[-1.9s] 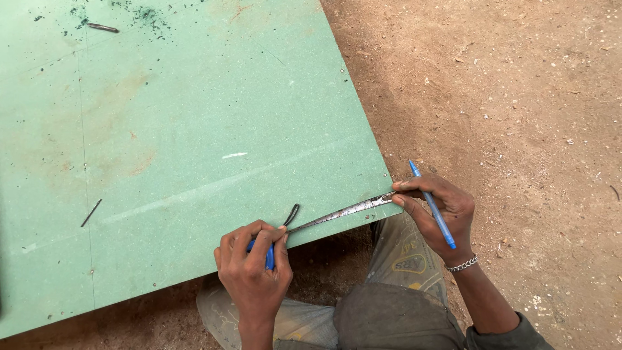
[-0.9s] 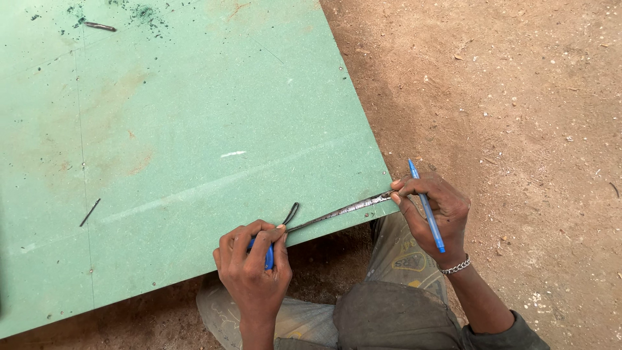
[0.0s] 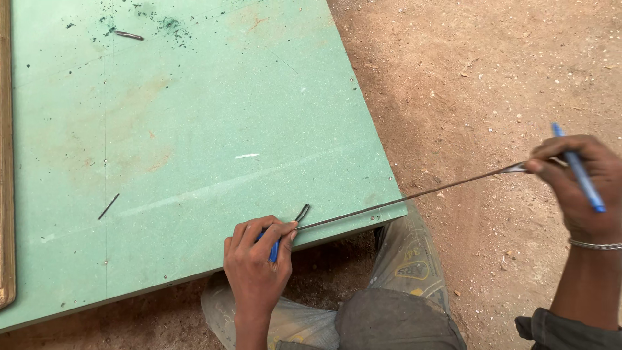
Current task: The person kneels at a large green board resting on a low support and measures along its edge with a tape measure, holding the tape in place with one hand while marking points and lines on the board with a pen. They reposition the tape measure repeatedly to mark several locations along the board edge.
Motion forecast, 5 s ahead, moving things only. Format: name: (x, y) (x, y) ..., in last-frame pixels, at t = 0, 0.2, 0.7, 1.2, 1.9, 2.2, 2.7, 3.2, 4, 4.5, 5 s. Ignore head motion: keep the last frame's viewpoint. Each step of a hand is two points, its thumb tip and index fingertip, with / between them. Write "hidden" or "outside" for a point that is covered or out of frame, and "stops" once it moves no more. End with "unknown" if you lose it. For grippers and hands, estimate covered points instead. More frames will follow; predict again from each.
blue ballpoint pen: (578, 168) (585, 166) (405, 207) (571, 184) (412, 214) (414, 213) (415, 207) (416, 209) (447, 201) (427, 225) (418, 229)
right hand: (526, 160)/(535, 157) (548, 159)/(557, 147) (387, 200)/(385, 196) (546, 164)/(552, 167) (393, 204)/(386, 197) (392, 208)/(386, 196) (388, 201)/(388, 191) (390, 203)/(391, 193) (419, 205)/(409, 182) (414, 209)/(397, 205) (388, 219)/(386, 208)

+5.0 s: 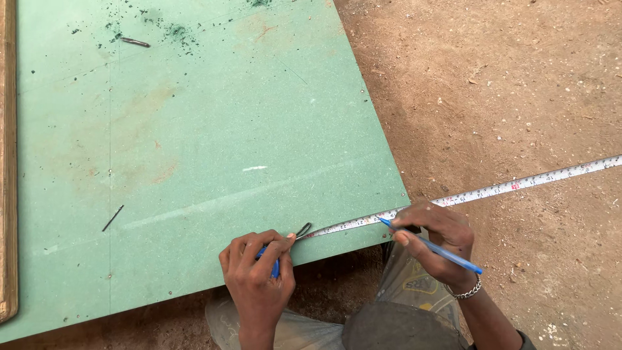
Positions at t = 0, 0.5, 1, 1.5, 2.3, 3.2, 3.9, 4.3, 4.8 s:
blue ballpoint pen: (430, 245) (427, 231) (415, 233) (414, 232) (415, 233) (424, 230) (431, 217) (424, 219) (421, 219)
right hand: (398, 234)/(397, 222) (394, 218)/(395, 208) (385, 214)/(381, 198) (384, 214)/(381, 197) (385, 212)/(379, 199) (393, 218)/(391, 206) (398, 217)/(396, 210) (393, 216)/(391, 211) (392, 216)/(389, 213)

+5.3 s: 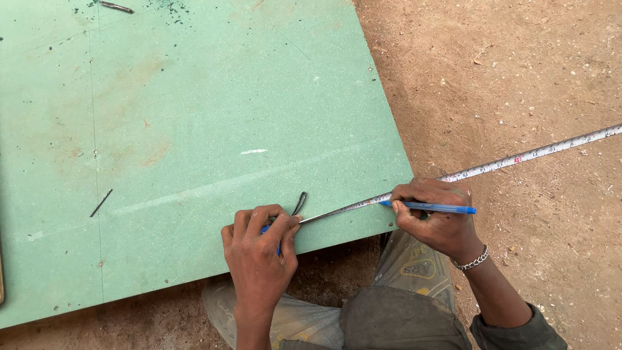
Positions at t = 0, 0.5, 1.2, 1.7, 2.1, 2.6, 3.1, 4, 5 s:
blue ballpoint pen: (428, 207) (426, 209) (429, 208) (415, 225) (403, 226) (384, 236) (357, 239) (356, 228) (372, 229)
right hand: (396, 203)/(394, 197) (395, 205)/(393, 200) (397, 205)/(396, 199) (390, 218)/(386, 206) (378, 221)/(378, 209) (362, 236)/(359, 223) (339, 236)/(336, 227) (335, 223)/(333, 216) (350, 228)/(347, 218)

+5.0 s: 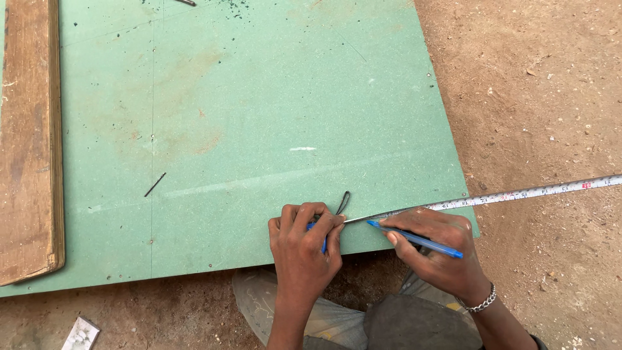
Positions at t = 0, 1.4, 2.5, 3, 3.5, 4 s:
blue tape measure: (317, 233) (319, 235) (318, 222) (318, 214) (323, 220) (319, 224)
blue ballpoint pen: (415, 238) (423, 242) (463, 226) (412, 212) (435, 210) (489, 190)
left hand: (338, 225)/(340, 221) (339, 226)/(339, 223) (339, 214)/(339, 212) (338, 208)/(338, 206) (342, 213)/(340, 210) (340, 215)/(338, 213)
right hand: (392, 235)/(389, 224) (399, 231)/(395, 222) (433, 219)/(432, 206) (385, 212)/(383, 200) (404, 206)/(402, 198) (488, 185)/(464, 184)

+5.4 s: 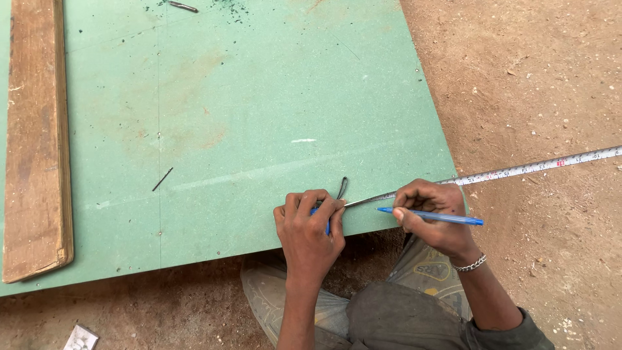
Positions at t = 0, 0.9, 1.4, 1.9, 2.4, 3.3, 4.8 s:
blue ballpoint pen: (431, 216) (413, 217) (414, 217) (414, 217) (415, 218) (431, 216) (542, 298)
right hand: (397, 209)/(396, 204) (383, 210)/(384, 203) (383, 211)/(384, 204) (383, 212)/(384, 205) (384, 213)/(384, 206) (400, 204)/(402, 193) (580, 310)/(539, 255)

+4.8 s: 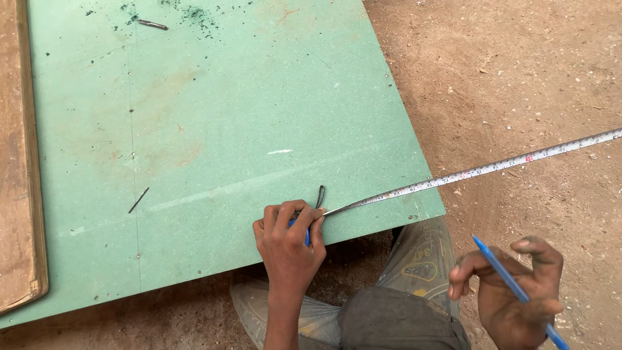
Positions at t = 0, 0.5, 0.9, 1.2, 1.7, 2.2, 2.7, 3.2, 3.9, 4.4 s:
blue ballpoint pen: (520, 293) (403, 229) (401, 222) (404, 219) (415, 207) (425, 197) (445, 188) (448, 191) (455, 194) (457, 187)
right hand: (555, 301)/(515, 249) (381, 225)/(380, 212) (378, 219)/(373, 212) (377, 219)/(374, 208) (399, 205)/(382, 208) (405, 192)/(392, 196) (416, 182)/(409, 177) (430, 185)/(411, 191) (428, 179)/(415, 187) (434, 174)/(430, 191)

